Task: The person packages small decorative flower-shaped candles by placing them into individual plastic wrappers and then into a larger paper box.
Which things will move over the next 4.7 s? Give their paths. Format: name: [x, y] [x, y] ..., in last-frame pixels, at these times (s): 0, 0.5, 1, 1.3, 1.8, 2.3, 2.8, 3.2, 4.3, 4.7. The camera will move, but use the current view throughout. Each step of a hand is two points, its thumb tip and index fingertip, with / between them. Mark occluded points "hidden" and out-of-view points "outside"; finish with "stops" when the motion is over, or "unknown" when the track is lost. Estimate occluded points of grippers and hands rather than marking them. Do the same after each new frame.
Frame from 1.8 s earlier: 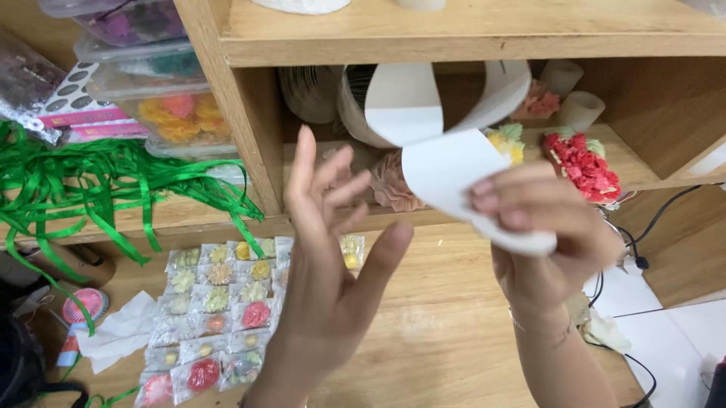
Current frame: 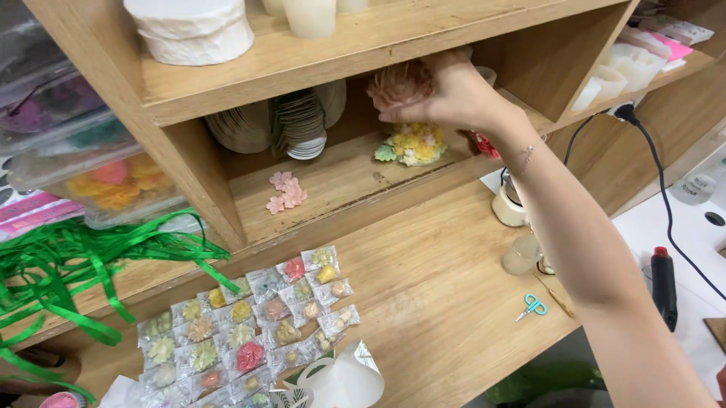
white and green folding paper gift box: hidden hidden [350, 378] [363, 402] outside outside outside outside [356, 369] [357, 352]
large peach flower candle: [400, 86] [373, 81] hidden hidden hidden hidden hidden hidden hidden hidden
wrapped blue-green flower candle: [256, 400] [256, 400] [256, 400] [256, 400] [256, 400] [256, 400] outside [261, 406] [353, 352] [351, 333]
right hand: [390, 125]/[396, 63] [378, 106]/[369, 58] [491, 208]/[494, 188] outside/[361, 402] outside [277, 404]/[271, 390] outside/[269, 398] outside/[288, 394] [377, 355]/[380, 332] outside/[364, 368]

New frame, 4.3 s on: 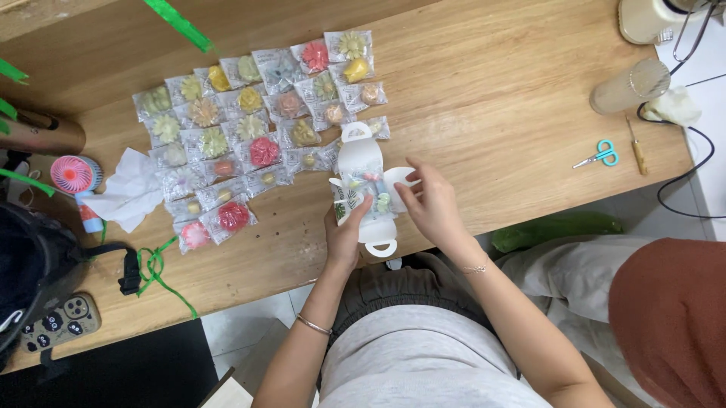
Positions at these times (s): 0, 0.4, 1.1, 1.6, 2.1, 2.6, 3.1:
white and green folding paper gift box: [366, 197] [371, 183] [389, 198] [405, 201] [407, 207] [396, 213] [397, 211]
wrapped blue-green flower candle: [370, 194] [372, 176] hidden hidden hidden hidden hidden
left hand: [368, 200]/[364, 190] [370, 184]/[364, 174] [379, 198]/[387, 189] [373, 186]/[377, 164] [397, 195]/[394, 178] [389, 211]/[384, 207] [386, 217]/[383, 209]
right hand: [394, 189]/[403, 164] [398, 258]/[379, 205] [393, 195]/[389, 186] [410, 187]/[414, 166] [407, 194]/[408, 187] [398, 214]/[400, 203] [399, 216]/[396, 208]

